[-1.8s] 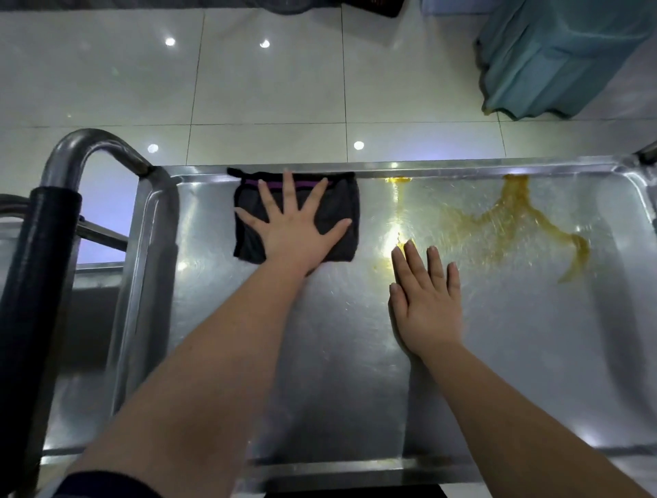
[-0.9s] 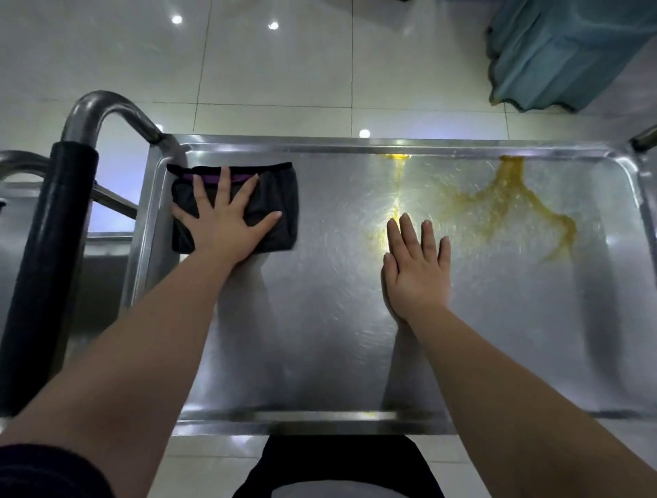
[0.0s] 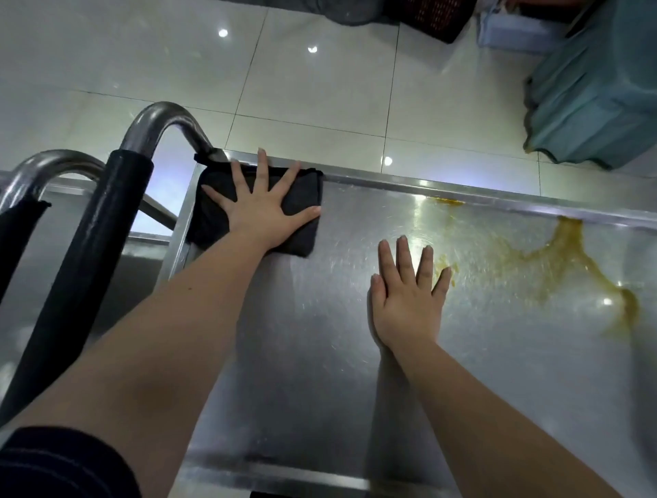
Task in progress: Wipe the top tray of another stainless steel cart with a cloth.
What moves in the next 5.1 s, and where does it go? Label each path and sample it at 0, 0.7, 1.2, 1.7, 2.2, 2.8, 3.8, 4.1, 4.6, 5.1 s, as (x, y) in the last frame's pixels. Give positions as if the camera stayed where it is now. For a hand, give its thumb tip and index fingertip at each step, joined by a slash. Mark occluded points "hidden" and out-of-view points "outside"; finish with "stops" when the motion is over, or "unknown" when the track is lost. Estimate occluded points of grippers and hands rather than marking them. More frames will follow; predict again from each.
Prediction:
black cloth with purple stripe: (257, 206) (250, 380) (243, 231) (199, 399) (226, 398) (214, 422) (300, 429) (247, 428) (321, 423) (353, 426)
left hand: (321, 206)/(295, 162) (318, 384)/(293, 322) (305, 240)/(288, 189) (270, 407)/(252, 341) (304, 406)/(279, 342) (289, 417)/(253, 355) (355, 441)/(325, 370) (321, 425)/(277, 362) (299, 339)/(290, 291) (330, 306)/(340, 271)
right hand: (381, 274)/(390, 241) (377, 278)/(386, 244) (359, 283)/(375, 246) (364, 284)/(377, 247) (391, 347)/(398, 309) (387, 349)/(394, 311) (393, 346)/(398, 308) (390, 351)/(396, 310) (328, 372)/(340, 325) (324, 415)/(333, 365)

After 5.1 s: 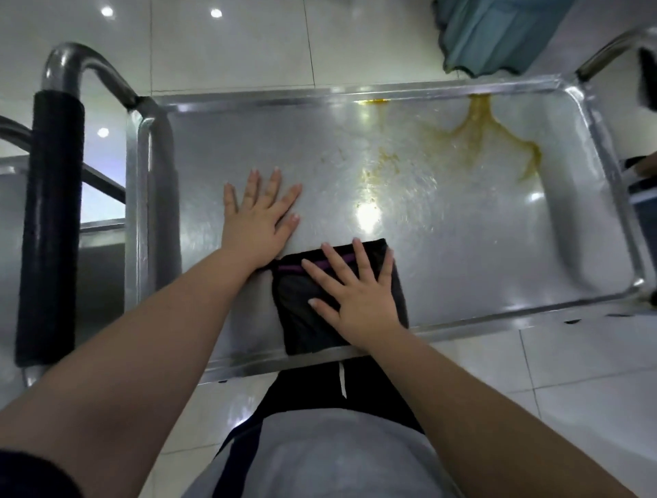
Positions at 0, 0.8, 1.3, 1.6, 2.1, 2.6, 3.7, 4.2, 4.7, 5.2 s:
black cloth with purple stripe: (339, 297) (439, 284) (442, 283) (436, 283) (369, 137) (370, 212) (374, 126) (451, 121) (457, 120) (449, 118)
left hand: (295, 213)/(295, 182) (294, 213)/(295, 182) (298, 171)/(292, 139) (300, 171)/(291, 140) (293, 167)/(281, 134) (293, 173)/(282, 139) (295, 168)/(281, 132) (356, 131)/(343, 100) (388, 129)/(377, 101) (386, 131)/(377, 100)
right hand: (313, 299)/(310, 258) (413, 281)/(419, 242) (410, 283)/(427, 245) (399, 291)/(404, 257) (334, 145)/(341, 113) (333, 222)/(338, 189) (345, 137)/(348, 107) (418, 126)/(427, 102) (429, 126)/(429, 102) (414, 128)/(413, 100)

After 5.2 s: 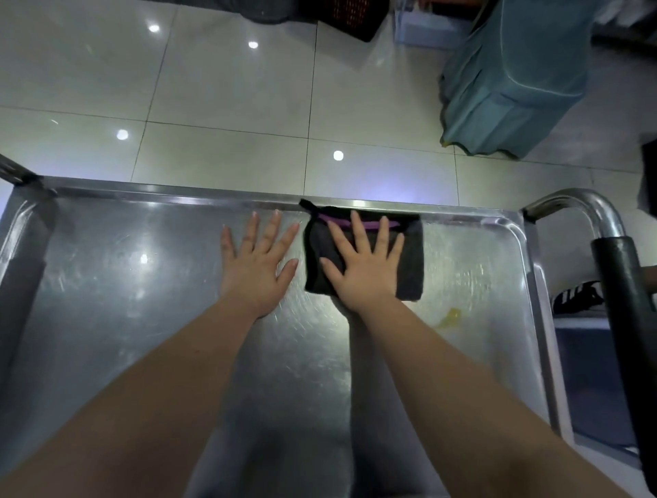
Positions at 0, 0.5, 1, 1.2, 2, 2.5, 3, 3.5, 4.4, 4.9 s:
black cloth with purple stripe: (364, 254) (478, 251) (469, 265) (457, 269) (363, 288) (483, 318) (489, 345) (360, 360) (475, 348) (494, 356)
left hand: (293, 255)/(292, 218) (292, 253)/(290, 217) (294, 252)/(291, 215) (293, 252)/(290, 216) (291, 252)/(290, 218) (295, 255)/(294, 220) (294, 255)/(293, 221) (293, 254)/(293, 221) (301, 261)/(302, 228) (277, 303)/(279, 267)
right hand: (325, 256)/(337, 221) (444, 241)/(461, 215) (440, 264)/(450, 235) (423, 262)/(438, 233) (324, 291)/(338, 255) (446, 307)/(465, 278) (457, 345)/(471, 312) (331, 358)/(340, 317) (432, 323)/(455, 287) (446, 332)/(473, 300)

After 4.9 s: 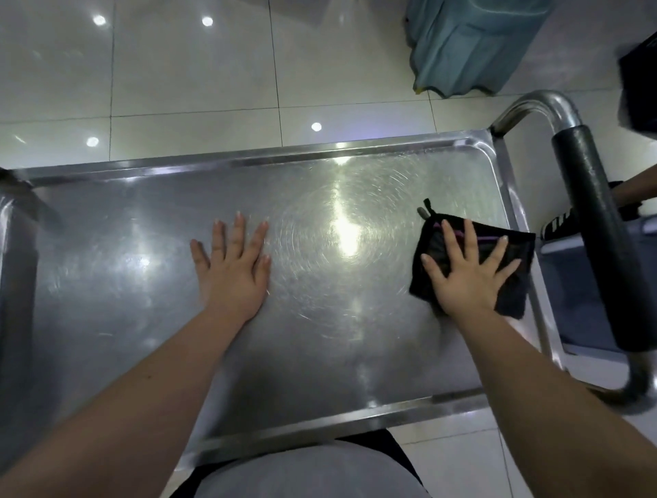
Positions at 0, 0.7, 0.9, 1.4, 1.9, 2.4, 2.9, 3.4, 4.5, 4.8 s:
black cloth with purple stripe: (472, 267) (481, 291) (356, 325) (353, 326) (324, 361) (483, 344) (411, 366) (510, 361) (463, 244) (425, 168)
left hand: (264, 254)/(260, 222) (262, 254)/(260, 221) (261, 255)/(259, 221) (262, 254)/(260, 221) (262, 253)/(259, 220) (264, 255)/(262, 224) (350, 295)/(349, 260) (348, 297)/(348, 264) (351, 289)/(350, 257) (350, 280)/(351, 248)
right hand: (426, 253)/(448, 221) (437, 282)/(463, 246) (302, 347)/(317, 295) (308, 326)/(317, 282) (273, 382)/(277, 328) (442, 325)/(466, 289) (358, 379)/(366, 328) (470, 356)/(484, 312) (426, 239)/(437, 204) (387, 162)/(403, 133)

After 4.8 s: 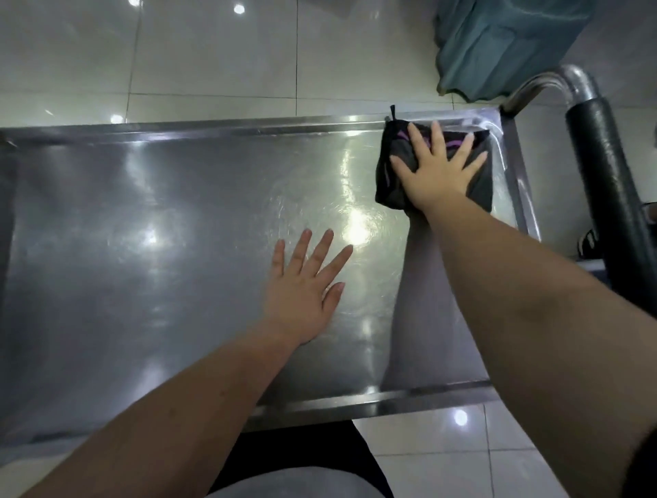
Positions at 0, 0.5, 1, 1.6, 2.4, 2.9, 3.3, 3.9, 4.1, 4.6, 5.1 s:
black cloth with purple stripe: (434, 167) (438, 183) (435, 361) (398, 368) (291, 379) (258, 294) (195, 387) (172, 352) (137, 353) (53, 353) (73, 224)
left hand: (338, 279)/(343, 245) (333, 290)/(339, 255) (325, 306)/(333, 269) (166, 303)/(175, 263) (163, 301)/(172, 261) (164, 297)/(171, 257) (119, 294)/(131, 256) (214, 358)/(212, 310) (175, 357)/(177, 308) (100, 353)/(95, 303) (117, 228)/(112, 185)
right hand: (393, 157)/(415, 129) (398, 175)/(416, 146) (395, 352)/(417, 310) (356, 356)/(382, 312) (240, 367)/(270, 320) (208, 282)/(236, 240) (138, 388)/(162, 335) (211, 265)/(217, 229) (229, 245)/(239, 215) (152, 251)/(162, 216) (152, 251)/(160, 217)

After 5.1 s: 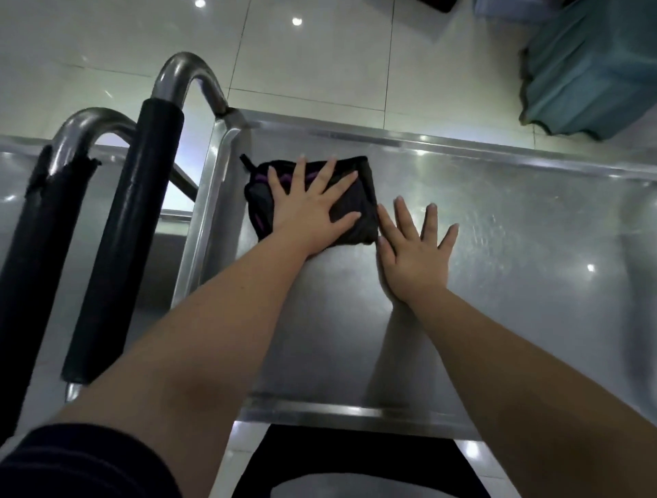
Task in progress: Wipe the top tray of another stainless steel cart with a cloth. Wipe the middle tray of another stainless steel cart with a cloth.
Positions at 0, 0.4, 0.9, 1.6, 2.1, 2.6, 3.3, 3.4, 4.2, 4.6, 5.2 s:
black cloth with purple stripe: (311, 202) (278, 327) (246, 347) (240, 363) (325, 353) (320, 347) (529, 336) (594, 346) outside outside (485, 461)
left hand: (357, 211)/(351, 171) (324, 339)/(316, 292) (293, 354)/(278, 304) (291, 376)/(281, 324) (368, 370)/(369, 321) (331, 406)/(326, 368) (443, 317)/(484, 300) (490, 312)/(537, 302) outside outside (459, 454)/(454, 437)
right hand: (384, 236)/(386, 206) (379, 242)/(381, 210) (376, 297)/(379, 258) (374, 324)/(375, 283) (402, 314)/(394, 285) (367, 366)/(365, 358) (582, 339)/(575, 310) outside outside outside (512, 461)/(511, 452)

